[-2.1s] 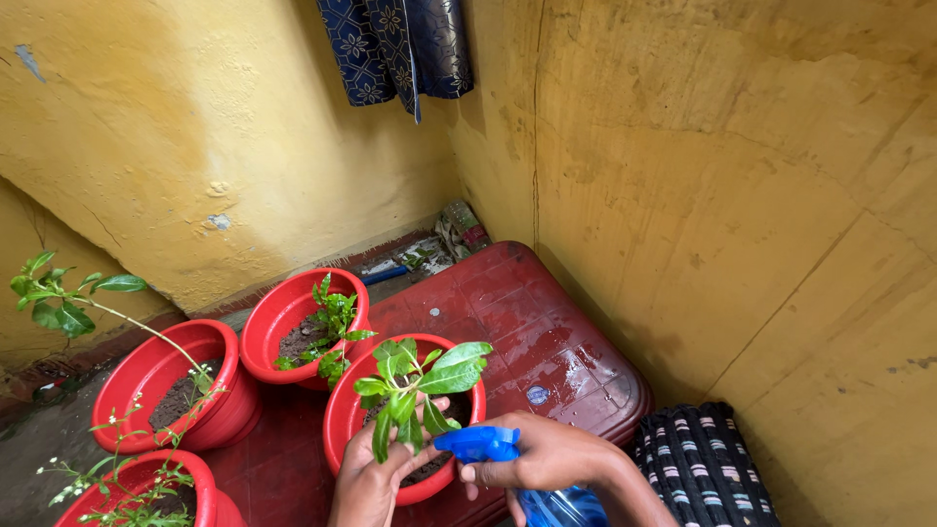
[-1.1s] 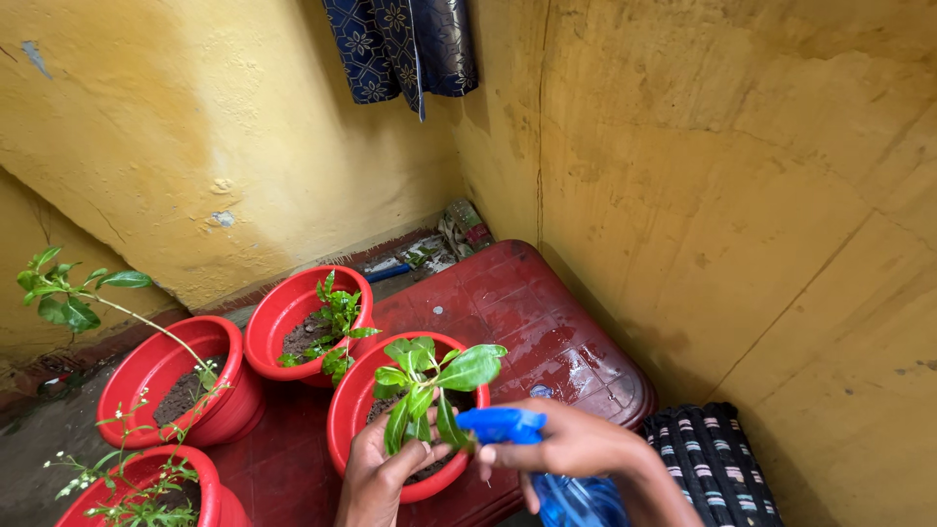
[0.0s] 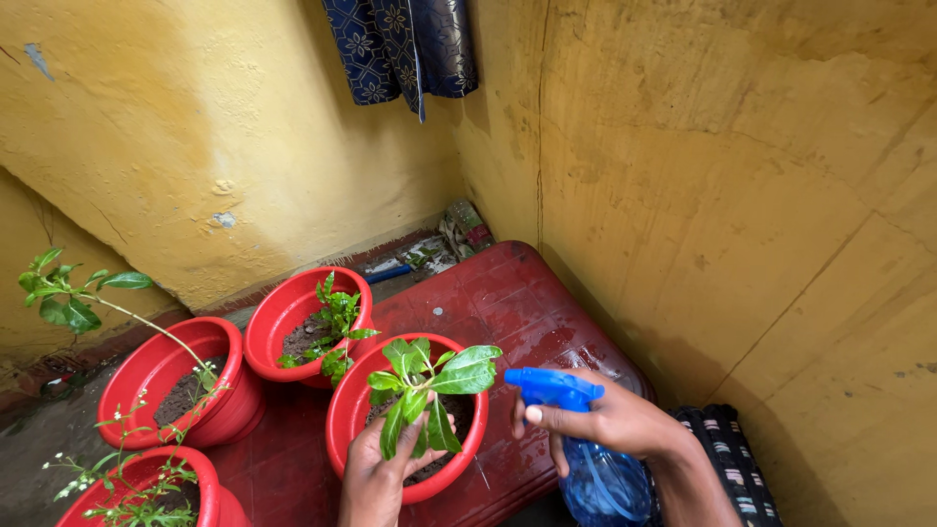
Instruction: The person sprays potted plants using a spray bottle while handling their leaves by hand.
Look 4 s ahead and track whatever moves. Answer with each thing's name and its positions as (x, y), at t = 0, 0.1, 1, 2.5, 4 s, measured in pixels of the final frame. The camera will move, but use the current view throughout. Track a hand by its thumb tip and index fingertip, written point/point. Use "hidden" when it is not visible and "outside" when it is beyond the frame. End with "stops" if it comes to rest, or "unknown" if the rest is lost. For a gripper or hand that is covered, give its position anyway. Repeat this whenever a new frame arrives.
blue spray bottle: (589, 448) (587, 455) (590, 474) (552, 381) (538, 391)
broad-leaved green plant: (423, 385) (422, 385) (439, 371) (443, 371) (443, 357)
right hand: (529, 418)/(517, 419) (527, 431)/(515, 437) (506, 443)/(491, 411) (527, 341)/(527, 324) (432, 387)/(419, 399)

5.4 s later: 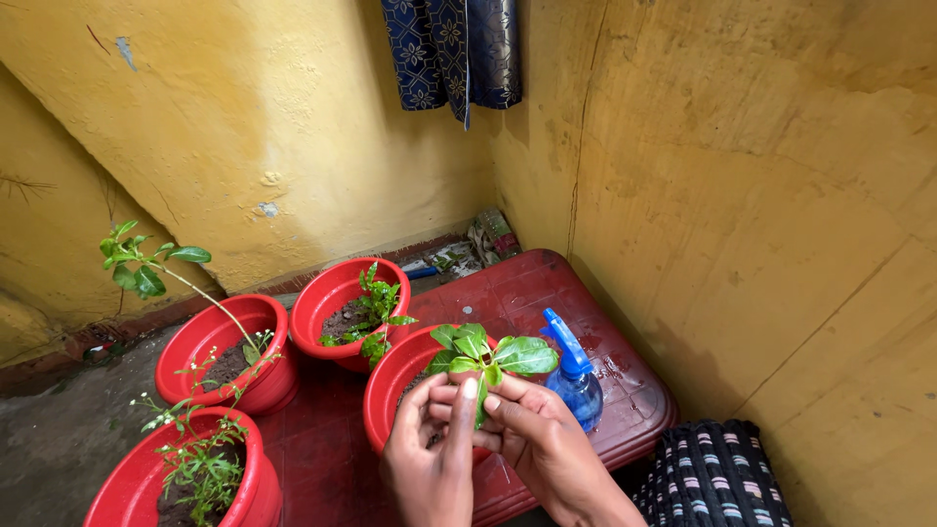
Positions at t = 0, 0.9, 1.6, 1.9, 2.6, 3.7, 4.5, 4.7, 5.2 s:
broad-leaved green plant: (482, 362) (479, 364) (481, 362) (485, 360) (481, 366) (487, 361) (477, 372) (477, 375) (469, 384)
left hand: (470, 391)/(452, 373) (474, 395)/(450, 373) (466, 402)/(445, 374) (485, 426)/(447, 374) (482, 421)/(447, 379) (455, 409)/(446, 390) (462, 417)/(468, 406) (464, 429)/(466, 407) (453, 420)/(461, 409)
right hand: (489, 395)/(454, 377) (477, 427)/(443, 379) (478, 428)/(445, 378) (488, 390)/(450, 381) (487, 396)/(448, 387) (477, 438)/(478, 421) (476, 406)/(470, 415) (474, 410)/(472, 420) (464, 441)/(464, 433)

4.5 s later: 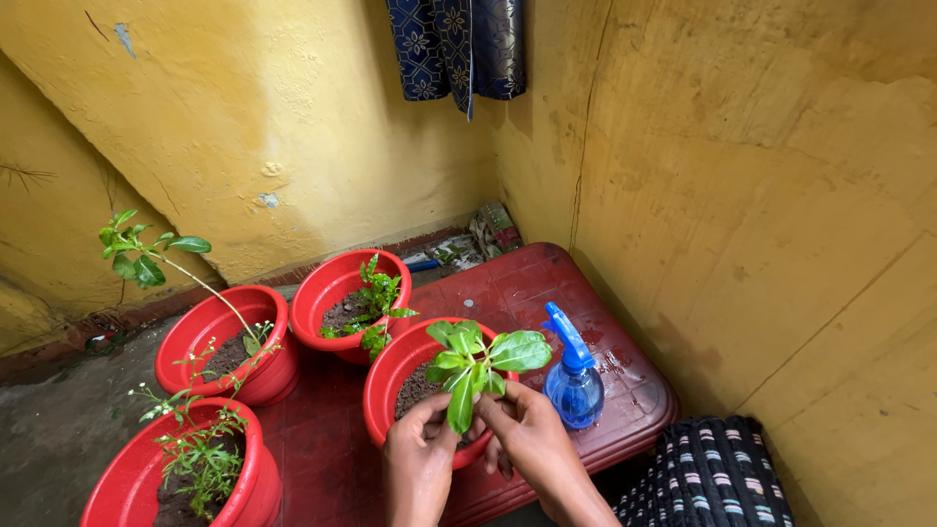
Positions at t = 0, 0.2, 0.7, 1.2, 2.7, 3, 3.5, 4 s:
broad-leaved green plant: (479, 363) (479, 366) (471, 376) (462, 357) (457, 369) (453, 369) (464, 366) (459, 365)
left hand: (463, 408)/(469, 398) (465, 420)/(467, 398) (454, 411)/(462, 400) (444, 410)/(450, 390) (459, 406)/(459, 384) (457, 400)/(458, 386) (472, 425)/(466, 381) (474, 416)/(464, 381)
right hand: (478, 397)/(471, 406) (475, 401)/(473, 411) (465, 431)/(465, 424) (463, 416)/(467, 412) (468, 412)/(440, 410) (470, 438)/(433, 403) (479, 393)/(448, 393) (484, 428)/(441, 392)

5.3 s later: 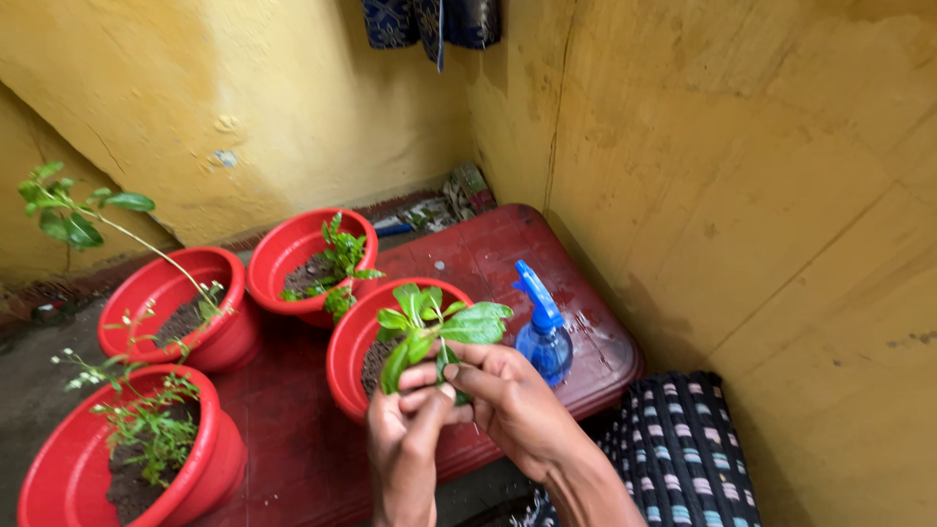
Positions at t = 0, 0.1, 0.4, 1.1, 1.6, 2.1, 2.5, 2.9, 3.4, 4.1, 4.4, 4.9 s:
broad-leaved green plant: (433, 328) (429, 328) (425, 333) (422, 337) (425, 348) (431, 360) (431, 364) (417, 359) (419, 353) (421, 349) stops
left hand: (445, 386)/(439, 342) (438, 371)/(441, 344) (434, 365)/(441, 349) (420, 375)/(430, 353) (424, 373)/(440, 369) (436, 388)/(442, 375) (434, 396)/(444, 385) (381, 396)/(418, 385) (433, 401)/(434, 369) (435, 419)/(431, 375) (430, 391)/(438, 375) (417, 387)/(417, 378)
right hand: (447, 367)/(414, 357) (449, 382)/(413, 355) (452, 397)/(409, 358) (432, 389)/(402, 375) (431, 400)/(426, 424) (495, 346)/(472, 371) (455, 383)/(447, 418) (442, 414)/(409, 413) (443, 408)/(403, 390) (445, 416)/(400, 386) (433, 412)/(396, 391) (434, 398)/(427, 414)

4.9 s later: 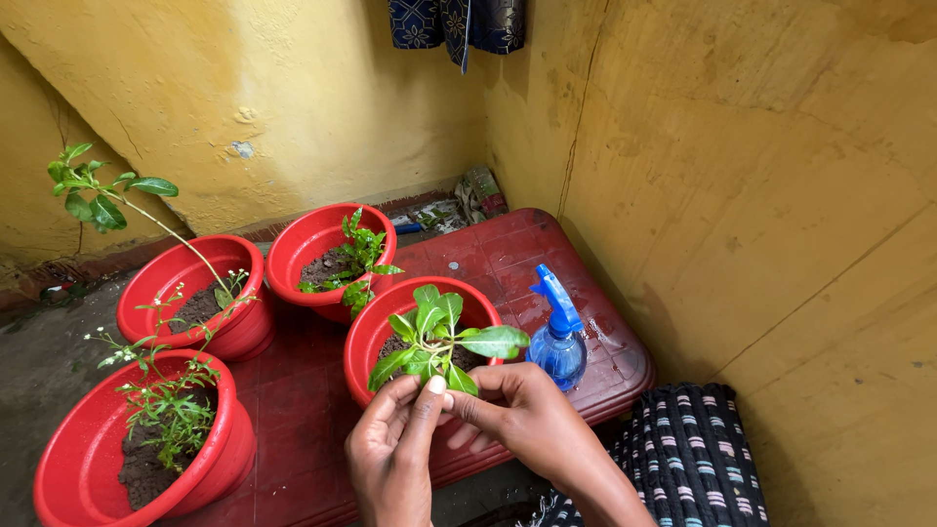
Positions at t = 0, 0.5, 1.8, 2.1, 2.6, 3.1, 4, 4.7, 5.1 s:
broad-leaved green plant: (441, 344) (441, 341) (440, 340) (441, 340) (443, 340) (434, 350) (417, 362) (412, 364) (430, 360)
left hand: (433, 385)/(432, 376) (428, 379)/(439, 365) (451, 385)/(445, 364) (466, 397)/(449, 365) (444, 390)/(446, 363) (439, 382)/(438, 367) (419, 393)/(414, 373) (371, 385)/(400, 367) (407, 390)/(422, 381)
right hand: (449, 396)/(442, 413) (469, 369)/(445, 396) (468, 396)/(429, 382) (471, 366)/(432, 388) (461, 369)/(431, 393) (451, 415)/(417, 404) (473, 356)/(478, 335) (465, 377)/(434, 375) (467, 349)/(449, 373)

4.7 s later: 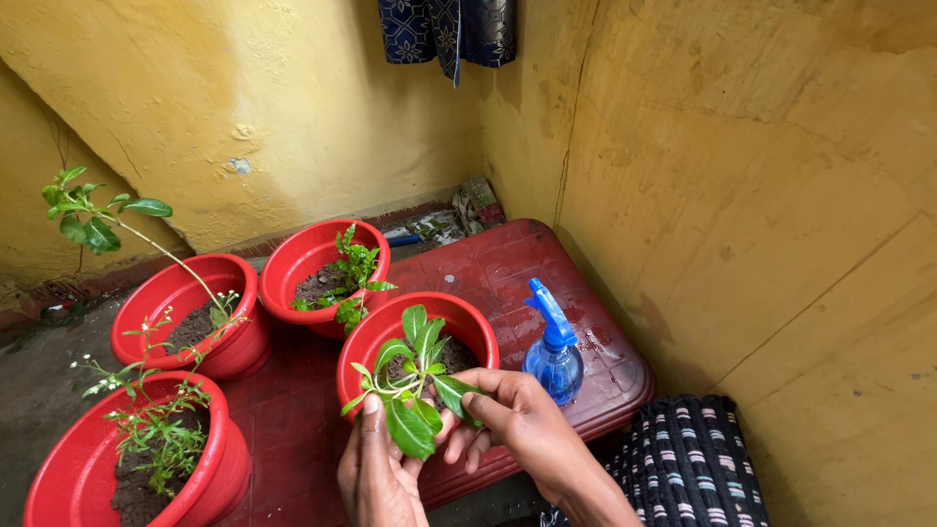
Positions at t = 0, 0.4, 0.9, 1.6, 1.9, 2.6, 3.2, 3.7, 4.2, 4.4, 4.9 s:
broad-leaved green plant: (408, 384) (426, 379) (434, 388) (439, 389) (438, 390) (440, 390) (439, 389) (439, 391) (433, 389) stops
left hand: (367, 406)/(397, 386) (404, 409)/(419, 399) (413, 419)/(424, 405) (419, 423)/(429, 407) (419, 423)/(431, 407) (420, 425)/(430, 406) (419, 422)/(431, 403) (417, 423)/(428, 404) (410, 421)/(421, 402) (406, 421)/(417, 402) (410, 424)/(423, 412)
right hand: (461, 396)/(430, 395) (463, 367)/(445, 392) (466, 374)/(462, 369) (507, 338)/(466, 360) (475, 367)/(464, 365) (491, 348)/(464, 361) (482, 359)/(462, 359) (494, 344)/(461, 362) (605, 323)/(584, 320) (570, 321)/(628, 271) (533, 300)/(528, 283)

